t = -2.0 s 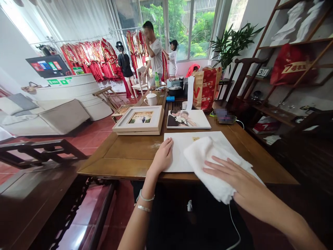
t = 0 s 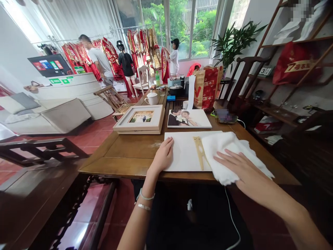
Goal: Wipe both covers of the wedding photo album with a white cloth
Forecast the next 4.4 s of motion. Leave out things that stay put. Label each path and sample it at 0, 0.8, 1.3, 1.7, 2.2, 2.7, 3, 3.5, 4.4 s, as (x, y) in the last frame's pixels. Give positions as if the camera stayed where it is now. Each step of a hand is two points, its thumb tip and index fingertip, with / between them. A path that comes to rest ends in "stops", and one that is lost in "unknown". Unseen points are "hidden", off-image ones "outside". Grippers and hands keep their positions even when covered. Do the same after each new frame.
white cloth: (233, 157) (225, 139) (243, 160) (237, 143) (235, 158) (222, 145) (229, 157) (209, 136) (202, 147)
right hand: (242, 179)/(213, 159) (216, 145)/(206, 134) (257, 182)/(226, 164) (227, 147)/(218, 136) (248, 179)/(220, 160) (209, 152)/(200, 140) (230, 177)/(206, 157) (199, 145)/(193, 134) (204, 163)/(187, 148)

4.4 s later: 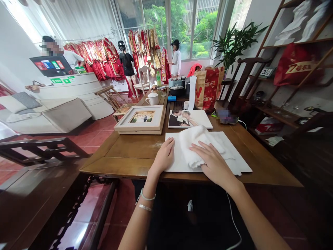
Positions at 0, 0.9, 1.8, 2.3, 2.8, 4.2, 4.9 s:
white cloth: (205, 148) (199, 164) (204, 149) (212, 161) (218, 143) (234, 154) (226, 146)
right hand: (206, 164)/(189, 149) (205, 189)/(178, 167) (198, 162)/(185, 149) (225, 182)/(197, 167) (216, 155)/(203, 143) (243, 175)/(218, 157) (223, 160)/(209, 146)

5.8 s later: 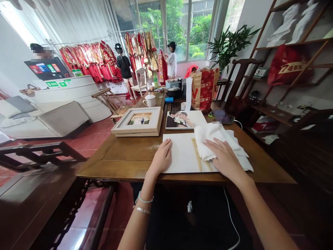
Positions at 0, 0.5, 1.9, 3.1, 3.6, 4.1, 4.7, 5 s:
white cloth: (221, 144) (227, 145) (196, 171) (185, 136) (193, 134) (221, 151) (225, 138) (224, 151)
right hand: (219, 158)/(204, 145) (221, 155)/(211, 141) (206, 195)/(178, 173) (178, 140)/(174, 136) (188, 135)/(185, 134) (223, 167)/(205, 151) (221, 148)/(210, 135) (225, 169)/(204, 150)

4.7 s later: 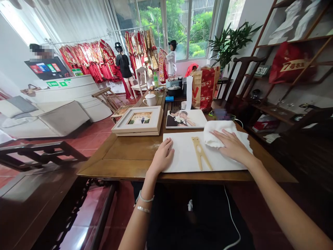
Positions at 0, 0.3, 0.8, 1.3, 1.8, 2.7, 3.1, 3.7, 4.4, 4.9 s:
white cloth: (226, 137) (224, 150) (232, 141) (227, 151) (230, 146) (238, 160) (222, 133) (234, 164) (210, 136) (209, 130)
right hand: (221, 147)/(211, 134) (225, 168)/(205, 149) (231, 152)/(217, 138) (229, 169)/(208, 150) (229, 159)/(212, 142) (244, 178)/(219, 157) (216, 142)/(207, 131) (249, 185)/(219, 164) (202, 149)/(196, 140) (198, 135)/(196, 130)

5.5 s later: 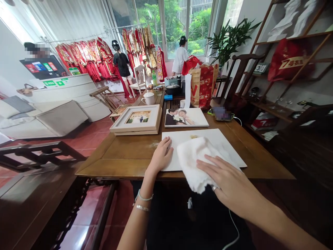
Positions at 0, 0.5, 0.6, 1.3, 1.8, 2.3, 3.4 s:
white cloth: (204, 162) (200, 143) (196, 153) (193, 135) (191, 131) (222, 145) (236, 163)
right hand: (222, 185)/(195, 167) (192, 155)/(182, 146) (189, 168)/(175, 157) (185, 139)/(179, 133) (187, 138)/(179, 135) (223, 158)/(206, 142) (244, 186)/(214, 159)

